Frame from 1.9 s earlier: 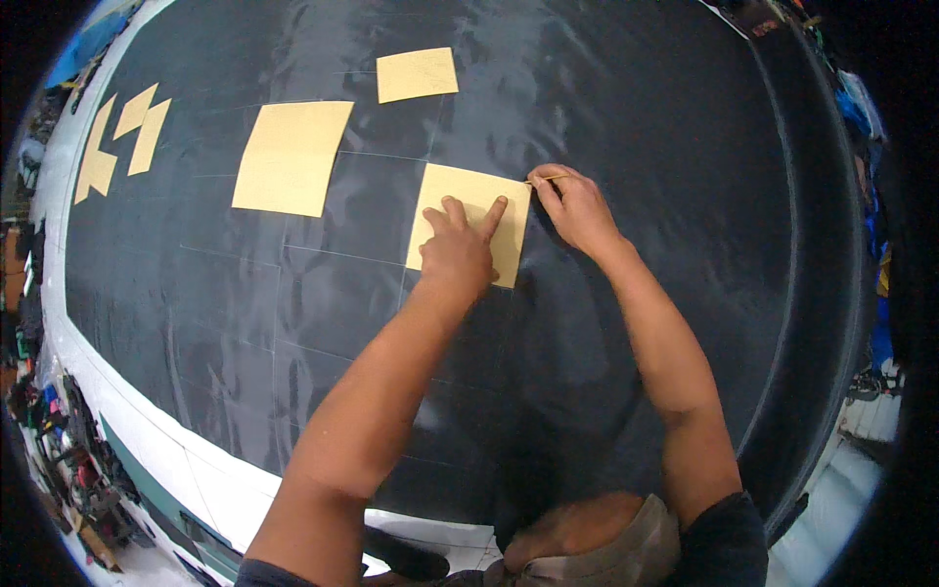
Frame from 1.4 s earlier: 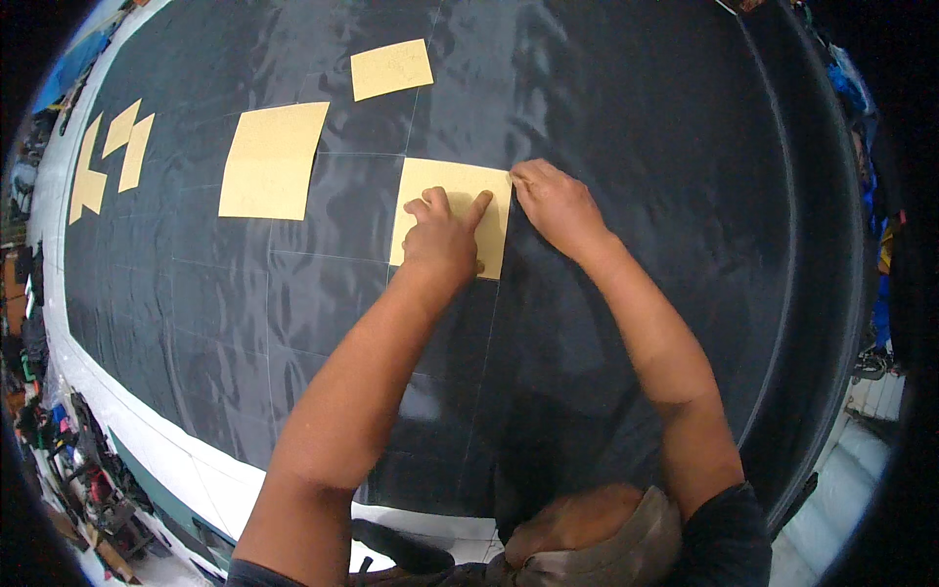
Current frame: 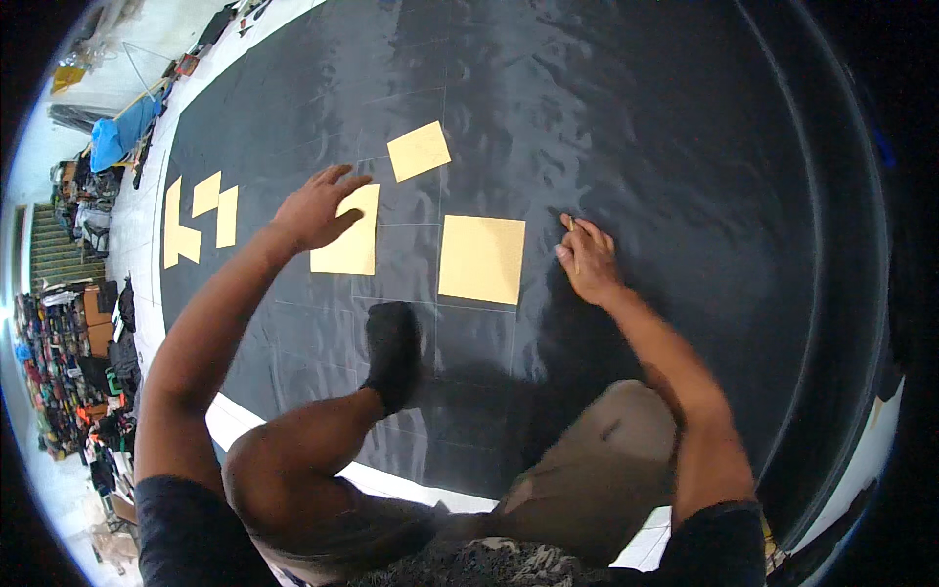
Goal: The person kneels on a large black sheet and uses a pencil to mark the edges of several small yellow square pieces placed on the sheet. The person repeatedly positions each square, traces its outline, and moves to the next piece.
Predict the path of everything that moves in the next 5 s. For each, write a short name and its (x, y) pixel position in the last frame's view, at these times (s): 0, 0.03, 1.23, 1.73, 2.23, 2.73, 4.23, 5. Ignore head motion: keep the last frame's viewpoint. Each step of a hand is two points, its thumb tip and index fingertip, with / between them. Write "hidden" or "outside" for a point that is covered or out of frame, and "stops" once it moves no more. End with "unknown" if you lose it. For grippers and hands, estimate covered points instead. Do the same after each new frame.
yellow square paper template: (481, 260) (481, 260) (528, 202) (484, 193) (479, 194) stops
thin yellow pencil: (571, 225) (571, 225) (555, 239) (523, 213) (529, 208) (535, 203) (557, 213) (557, 212)
left hand: (365, 217)/(370, 179) (347, 219)/(353, 184) (442, 219)/(444, 188) (450, 218)/(448, 181) (450, 216)/(446, 178) (448, 219)/(445, 178) (448, 222)/(445, 180) (453, 226)/(461, 180)
right hand: (558, 248)/(564, 241) (562, 248)/(567, 240) (530, 237)/(552, 219) (500, 220)/(514, 196) unknown

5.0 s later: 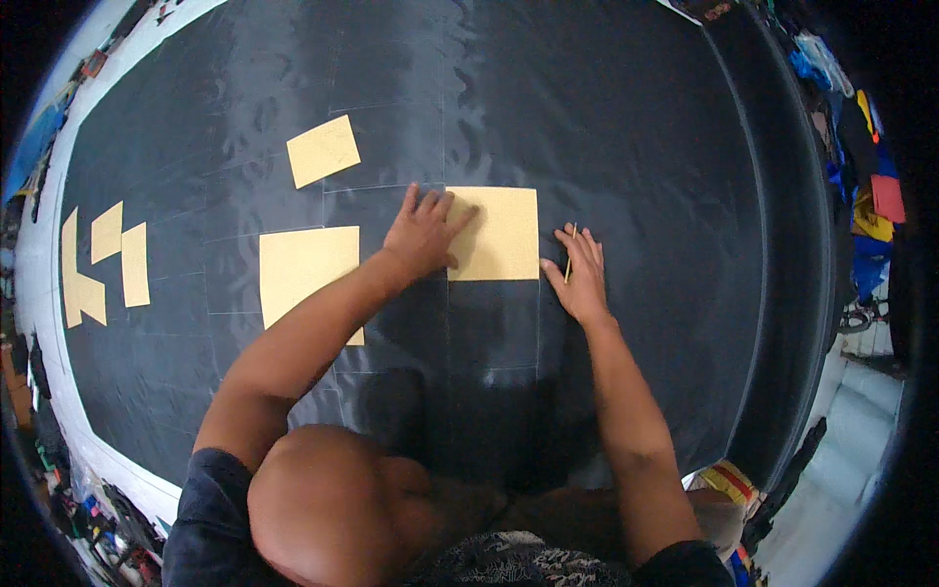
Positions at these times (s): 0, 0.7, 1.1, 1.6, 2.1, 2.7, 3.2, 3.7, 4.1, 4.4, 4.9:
yellow square paper template: (491, 233) (491, 233) (491, 233) (491, 233) (491, 233) (503, 201) (487, 146) stops
thin yellow pencil: (571, 252) (465, 187) (517, 188) (553, 195) (543, 268) (540, 248) (531, 188) (533, 186) (555, 182) stops
left hand: (453, 267)/(461, 212) (463, 246)/(474, 224) (459, 263)/(476, 221) (472, 242)/(501, 223) (470, 244)/(501, 221) (441, 221)/(450, 183) (448, 181)/(449, 144) stops
right hand: (549, 258)/(558, 234) (461, 184)/(460, 182) (508, 187)/(509, 183) (545, 192)/(545, 192) (543, 284)/(540, 272) (523, 247)/(527, 226) (517, 191)/(516, 172) (523, 186)/(522, 166) (533, 183)/(546, 166) stops

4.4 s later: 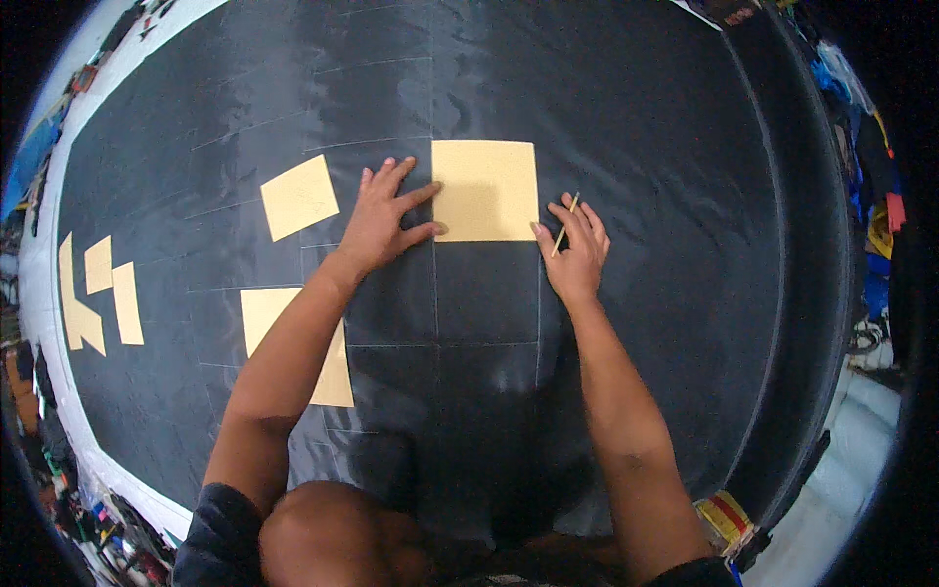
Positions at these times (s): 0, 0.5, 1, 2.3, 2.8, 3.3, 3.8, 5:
yellow square paper template: (486, 191) (485, 191) (486, 191) (486, 191) (486, 191) (486, 191) (486, 191) (482, 104)
thin yellow pencil: (565, 225) (567, 224) (591, 205) (549, 142) (551, 147) (581, 225) (720, 249) (531, 119)
left hand: (436, 230)/(436, 184) (439, 231)/(436, 185) (445, 232)/(462, 177) (465, 201)/(507, 174) (462, 204)/(508, 173) (463, 209)/(511, 178) (462, 235)/(506, 184) (435, 142)/(434, 104)
right hand: (537, 229)/(553, 208) (537, 229)/(555, 207) (577, 204)/(583, 187) (541, 138)/(539, 141) (541, 142)/(541, 142) (582, 230)/(581, 225) (708, 262)/(709, 252) (513, 139)/(508, 112)

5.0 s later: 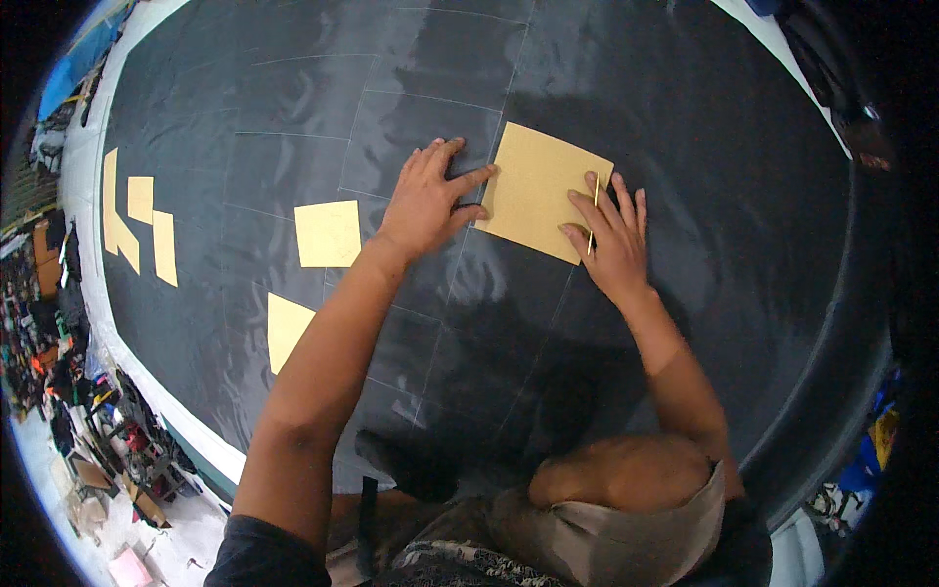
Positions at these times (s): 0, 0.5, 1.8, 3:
left hand: (480, 211)/(493, 167) (476, 211)/(491, 165) (475, 212)/(490, 165) (497, 215)/(530, 178)
right hand: (566, 229)/(574, 196) (561, 226)/(569, 193) (576, 242)/(583, 217) (579, 244)/(585, 216)

